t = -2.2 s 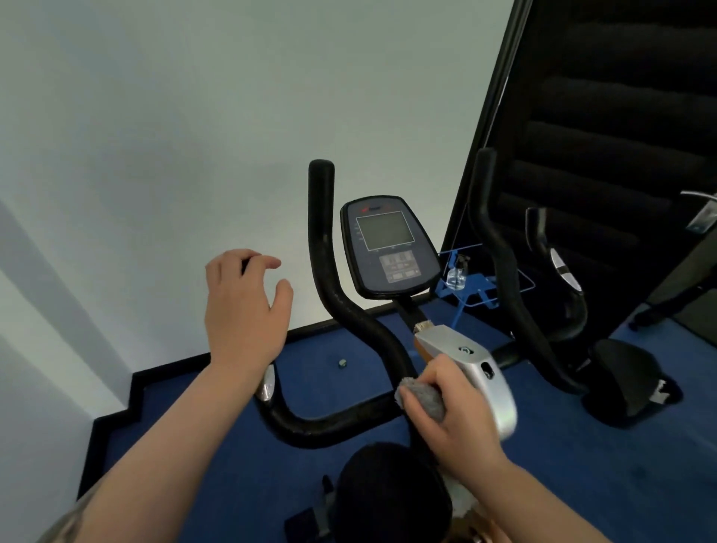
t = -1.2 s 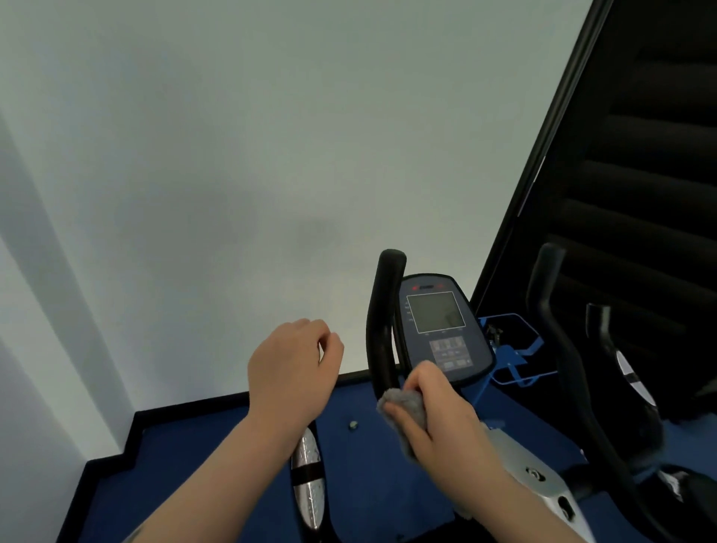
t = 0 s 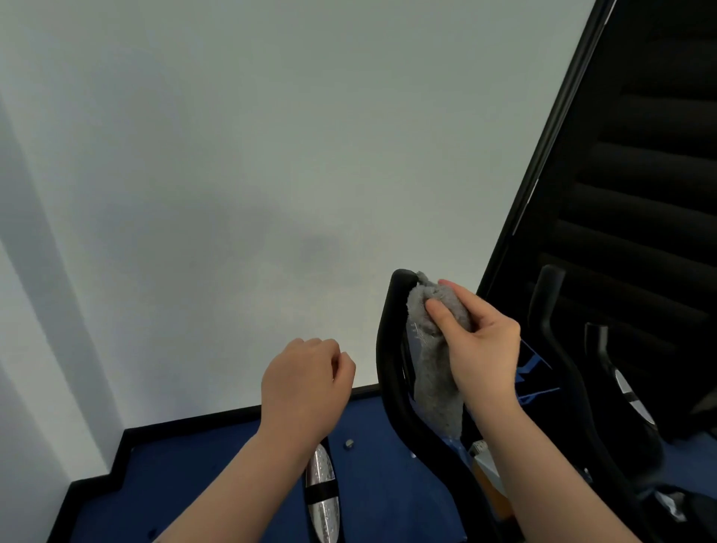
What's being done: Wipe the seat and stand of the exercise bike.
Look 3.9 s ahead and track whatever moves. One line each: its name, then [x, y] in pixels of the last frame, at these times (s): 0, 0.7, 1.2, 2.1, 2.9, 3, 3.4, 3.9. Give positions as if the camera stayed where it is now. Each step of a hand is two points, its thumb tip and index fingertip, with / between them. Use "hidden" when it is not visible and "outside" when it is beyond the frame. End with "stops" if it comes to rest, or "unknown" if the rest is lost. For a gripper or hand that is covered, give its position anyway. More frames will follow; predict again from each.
grey cleaning rag: [432, 347] [407, 365] [380, 313] [483, 539] outside [523, 517] [548, 512] outside
left hand: [337, 353]/[327, 382] [336, 352]/[328, 382] [332, 343]/[321, 374] outside/[414, 496] outside outside outside outside/[317, 504]
right hand: [429, 298]/[439, 275] [402, 359]/[396, 339] [392, 303]/[382, 297] outside/[457, 523] [526, 540]/[514, 509] [533, 512]/[523, 504] [541, 478]/[528, 454] outside

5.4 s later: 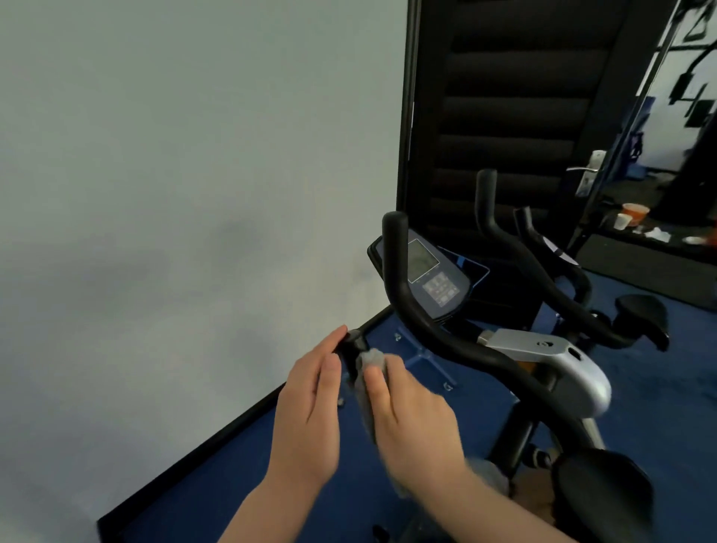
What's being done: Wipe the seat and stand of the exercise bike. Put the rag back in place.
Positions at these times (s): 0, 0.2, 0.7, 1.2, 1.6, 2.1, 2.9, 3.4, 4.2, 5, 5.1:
grey cleaning rag: [369, 381] [362, 399] [357, 350] [416, 421] [495, 453] [447, 465] outside hidden hidden hidden outside
left hand: [332, 354]/[347, 327] [329, 355]/[345, 325] [321, 370]/[320, 328] [401, 377]/[410, 346] [394, 375]/[392, 358] [405, 396]/[397, 361] outside unknown
right hand: [352, 394]/[369, 375] [360, 343]/[355, 332] [359, 356]/[335, 337] [390, 408]/[404, 411] [500, 473]/[470, 451] [447, 492]/[423, 466] outside unknown

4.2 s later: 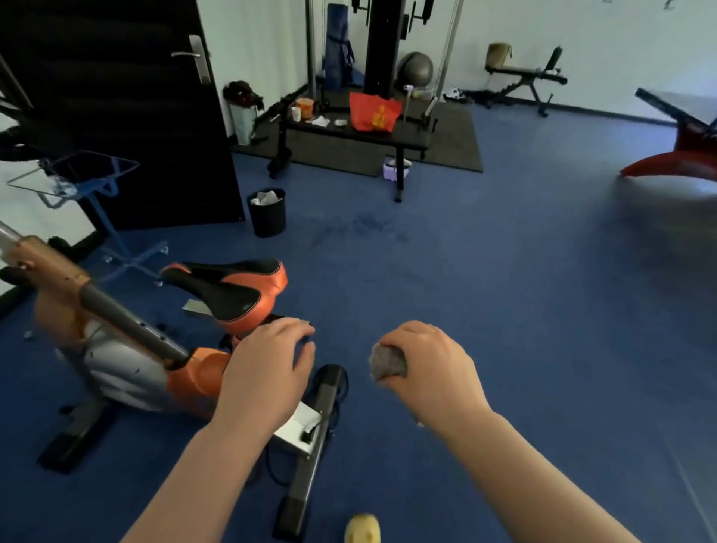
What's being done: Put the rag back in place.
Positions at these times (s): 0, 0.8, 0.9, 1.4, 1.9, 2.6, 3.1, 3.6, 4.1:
grey cleaning rag: [388, 363] [442, 195] [435, 183] [358, 154] [287, 118] [172, 107] [112, 107] [81, 146] [89, 179]
left hand: [309, 343]/[313, 327] [383, 199]/[375, 196] [380, 189]/[372, 189] [321, 166]/[312, 168] [248, 139]/[240, 141] [137, 120]/[130, 125] [70, 111]/[68, 115] [52, 145]/[48, 148] [48, 163]/[43, 166]
right hand: [382, 374]/[378, 349] [443, 200]/[437, 192] [437, 188]/[430, 181] [359, 158]/[352, 152] [286, 123]/[280, 116] [174, 109]/[165, 106] [110, 107]/[103, 105] [80, 145]/[74, 145] [85, 176]/[81, 176]

